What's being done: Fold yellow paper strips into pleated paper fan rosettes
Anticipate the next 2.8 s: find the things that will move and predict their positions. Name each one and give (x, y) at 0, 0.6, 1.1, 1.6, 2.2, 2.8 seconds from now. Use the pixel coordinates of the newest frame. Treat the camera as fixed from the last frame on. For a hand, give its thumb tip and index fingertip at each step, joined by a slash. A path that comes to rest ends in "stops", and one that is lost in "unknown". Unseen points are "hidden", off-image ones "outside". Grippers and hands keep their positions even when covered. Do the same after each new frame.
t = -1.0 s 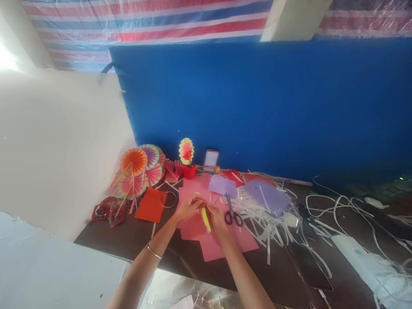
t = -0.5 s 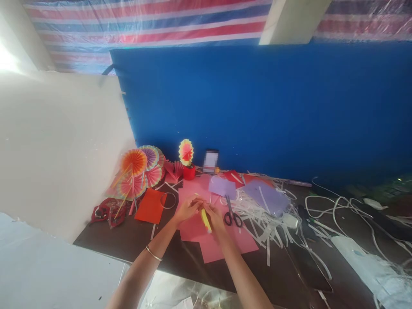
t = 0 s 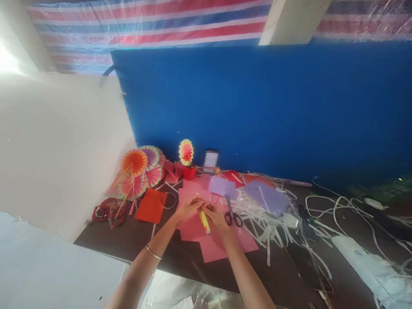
yellow pleated paper strip: (203, 215) (202, 214) (201, 209) (202, 208) (199, 207) (198, 208)
left hand: (204, 201)/(206, 203) (204, 201)/(206, 202) (201, 200)/(203, 199) (202, 200)/(202, 199) (194, 197)/(194, 196) (198, 196)/(196, 197)
right hand: (202, 207)/(201, 206) (202, 206)/(203, 207) (202, 204)/(205, 202) (206, 203)/(206, 203) stops

